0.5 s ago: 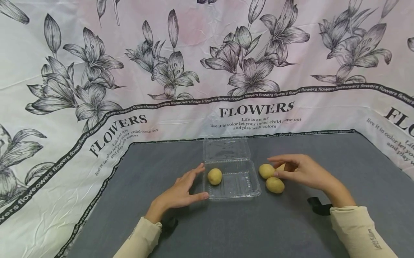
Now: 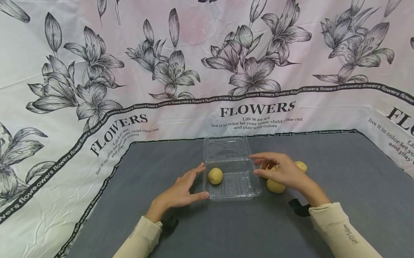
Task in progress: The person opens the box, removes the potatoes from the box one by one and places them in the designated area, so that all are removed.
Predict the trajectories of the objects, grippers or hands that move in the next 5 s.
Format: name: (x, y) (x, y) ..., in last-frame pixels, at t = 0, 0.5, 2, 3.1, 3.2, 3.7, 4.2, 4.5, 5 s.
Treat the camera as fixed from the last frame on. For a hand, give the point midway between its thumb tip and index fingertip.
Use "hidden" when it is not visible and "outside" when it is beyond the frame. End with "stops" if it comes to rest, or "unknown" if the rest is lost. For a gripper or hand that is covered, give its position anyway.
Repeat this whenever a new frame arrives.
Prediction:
yellow potato: (215, 176) (215, 176) (215, 176) (215, 181) (215, 181) (215, 181) (218, 179) (222, 177) (224, 175)
right hand: (255, 164) (239, 170) (218, 173) (215, 179) (215, 179) (215, 180) (218, 177) (221, 175) (224, 174)

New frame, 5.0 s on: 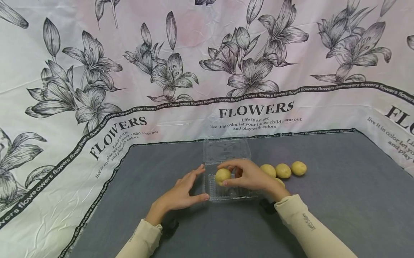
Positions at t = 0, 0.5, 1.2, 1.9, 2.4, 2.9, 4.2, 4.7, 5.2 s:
yellow potato: (223, 176) (228, 175) (235, 174) (243, 172) (250, 171) (259, 170) (292, 176) (294, 185) (295, 187)
right hand: (223, 175) (229, 174) (236, 173) (244, 172) (250, 171) (259, 168) (291, 173) (294, 181) (294, 183)

